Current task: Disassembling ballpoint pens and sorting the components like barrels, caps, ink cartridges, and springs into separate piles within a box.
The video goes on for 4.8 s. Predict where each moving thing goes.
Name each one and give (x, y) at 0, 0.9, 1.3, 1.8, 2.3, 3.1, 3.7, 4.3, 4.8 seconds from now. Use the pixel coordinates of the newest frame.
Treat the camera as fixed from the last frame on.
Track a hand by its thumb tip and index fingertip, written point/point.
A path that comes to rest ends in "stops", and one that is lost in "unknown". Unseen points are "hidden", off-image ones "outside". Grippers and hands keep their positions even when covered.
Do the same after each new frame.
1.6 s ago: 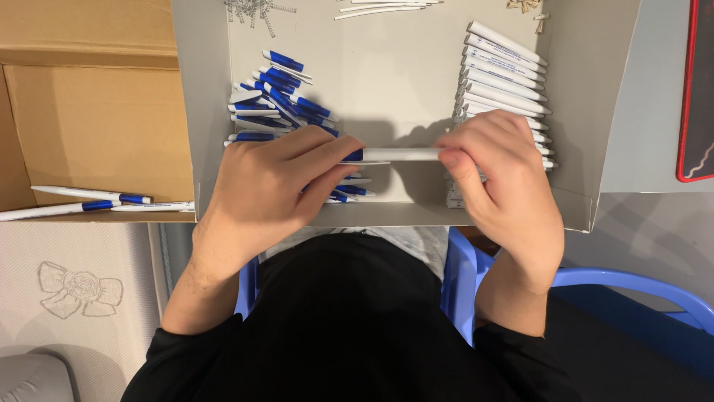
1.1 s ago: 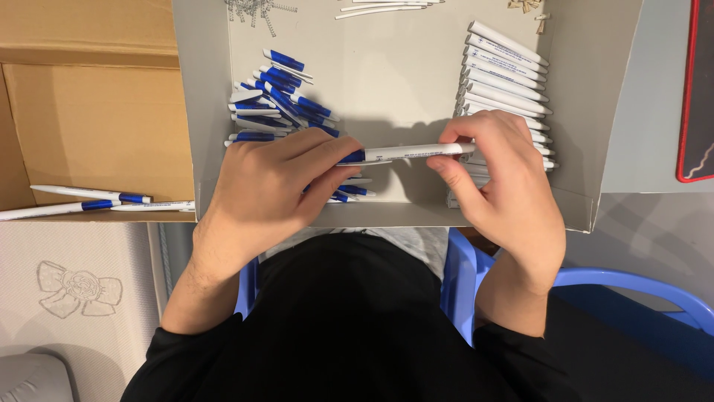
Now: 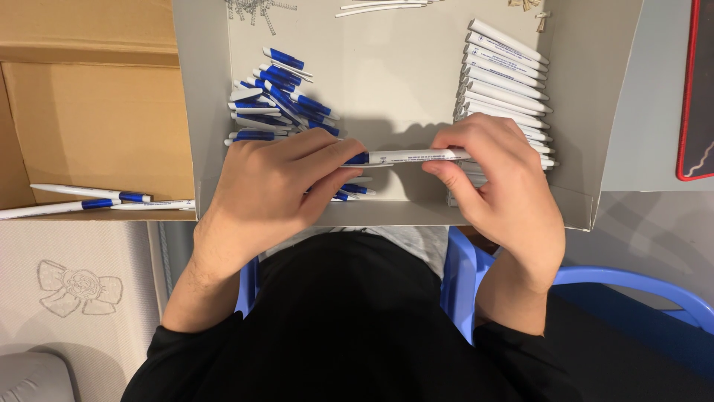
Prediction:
blue pen cap with white clip: (355, 160) (356, 162) (357, 163) (358, 163) (359, 163) (357, 164) (359, 157) (325, 147) (326, 167)
white pen barrel: (422, 156) (423, 161) (425, 160) (424, 161) (424, 162) (428, 159) (436, 152) (426, 153) (438, 159)
small beige plunger: hidden hidden hidden hidden hidden hidden hidden (323, 147) (323, 164)
left hand: (352, 160)/(358, 154) (355, 164)/(359, 156) (355, 165)/(359, 158) (358, 168)/(359, 158) (360, 166)/(362, 154) (362, 168)/(358, 158) (352, 157)/(356, 153) (336, 149)/(340, 149) (366, 180)/(361, 167)
right hand: (430, 159)/(436, 154) (431, 156)/(431, 168) (426, 163)/(434, 155) (425, 165)/(426, 161) (431, 160)/(414, 155) (420, 169)/(423, 149) (430, 156)/(430, 149) (433, 157)/(425, 152) (437, 161)/(432, 151)

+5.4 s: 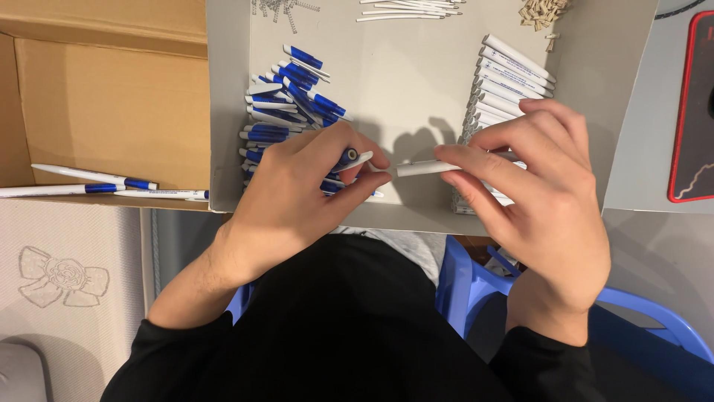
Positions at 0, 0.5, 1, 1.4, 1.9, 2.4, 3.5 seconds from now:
blue pen cap with white clip: (350, 157) (357, 160) (281, 160) (241, 168) (234, 166) (232, 165) (248, 171)
white pen barrel: (448, 165) (446, 170) (480, 159) (516, 146) (523, 148) (514, 147) hidden
thin white ink refill: (392, 172) (391, 175) (378, 163) (357, 163) (351, 159) (348, 157) (357, 161)
small metal spring: hidden hidden (415, 162) (403, 160) (397, 155) (395, 153) (403, 158)
small beige plunger: (351, 154) (359, 156) (281, 156) (240, 165) (232, 165) (229, 164) (245, 168)
left hand: (386, 177)/(380, 165) (388, 176)/(382, 166) (322, 161)/(321, 162) (289, 164)/(251, 188) (283, 161)/(239, 179) (282, 161)/(236, 180) (293, 164)/(253, 191)
right hand: (446, 163)/(443, 152) (444, 166)/(440, 159) (482, 156)/(482, 146) (523, 146)/(517, 139) (536, 155)/(533, 141) (524, 147)/(529, 140) (468, 178)/(468, 150)

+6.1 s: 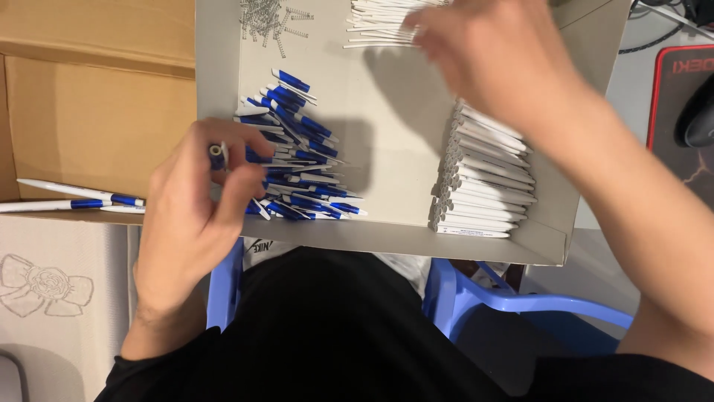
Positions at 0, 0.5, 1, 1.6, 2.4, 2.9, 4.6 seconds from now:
blue pen cap with white clip: (218, 155) (229, 152) (282, 175) (345, 201) (361, 194) (348, 202) hidden
small beige plunger: (215, 151) (226, 152) (291, 174) hidden hidden hidden hidden
left hand: (250, 161)/(250, 154) (232, 162)/(254, 160) (294, 190)/(268, 159) (356, 210)/(347, 198) (351, 192)/(363, 176) (341, 206)/(343, 189) (35, 145)/(41, 124)

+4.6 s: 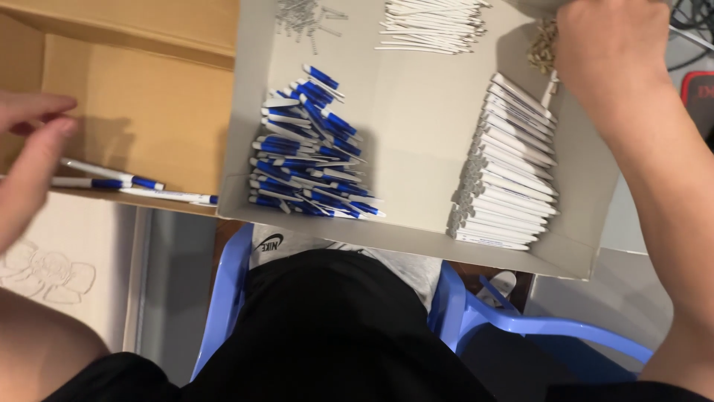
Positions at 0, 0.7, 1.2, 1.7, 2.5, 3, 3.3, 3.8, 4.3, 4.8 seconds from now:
white and blue ballpoint pen: (112, 174) (113, 173) (111, 139) (235, 155) (416, 187) stops
left hand: (68, 122)/(75, 102) (117, 171)/(121, 157) (126, 143)/(128, 126) (169, 184)/(190, 160) (381, 185)/(387, 171) (381, 192)/(383, 173) (371, 187)/(381, 173) (379, 185)/(379, 167) (377, 181)/(378, 167) (377, 179)/(379, 168)
right hand: (589, 34)/(581, 25) (520, 75)/(539, 80) (525, 172)/(521, 166) (525, 207)/(523, 179) (455, 192)/(446, 185) (453, 197)/(444, 189) (458, 195)/(447, 201) (460, 192)/(451, 200) (461, 192)/(450, 210) (461, 193)/(449, 207)

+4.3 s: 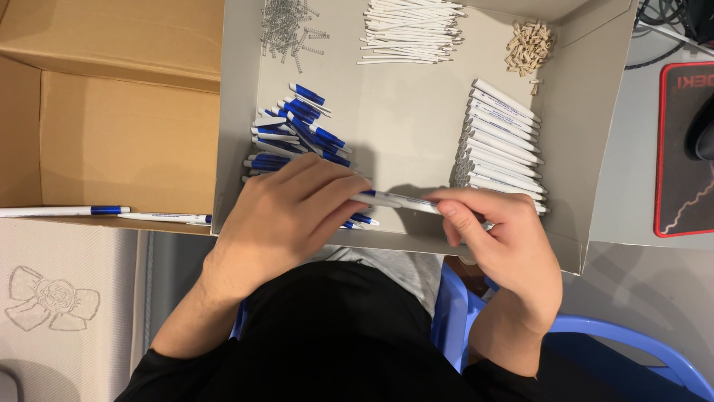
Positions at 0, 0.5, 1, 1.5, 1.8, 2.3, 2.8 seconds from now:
left hand: (361, 199)/(361, 186) (361, 198)/(362, 187) (361, 213)/(348, 208) (362, 207)/(365, 182) (358, 205)/(362, 190) (354, 207)/(376, 190) (354, 208)/(373, 195)
right hand: (445, 203)/(437, 221) (445, 205)/(436, 218) (450, 209)/(438, 216) (439, 201)/(433, 198) (445, 203)/(433, 213) (438, 211)/(428, 201) (440, 209)/(430, 215)

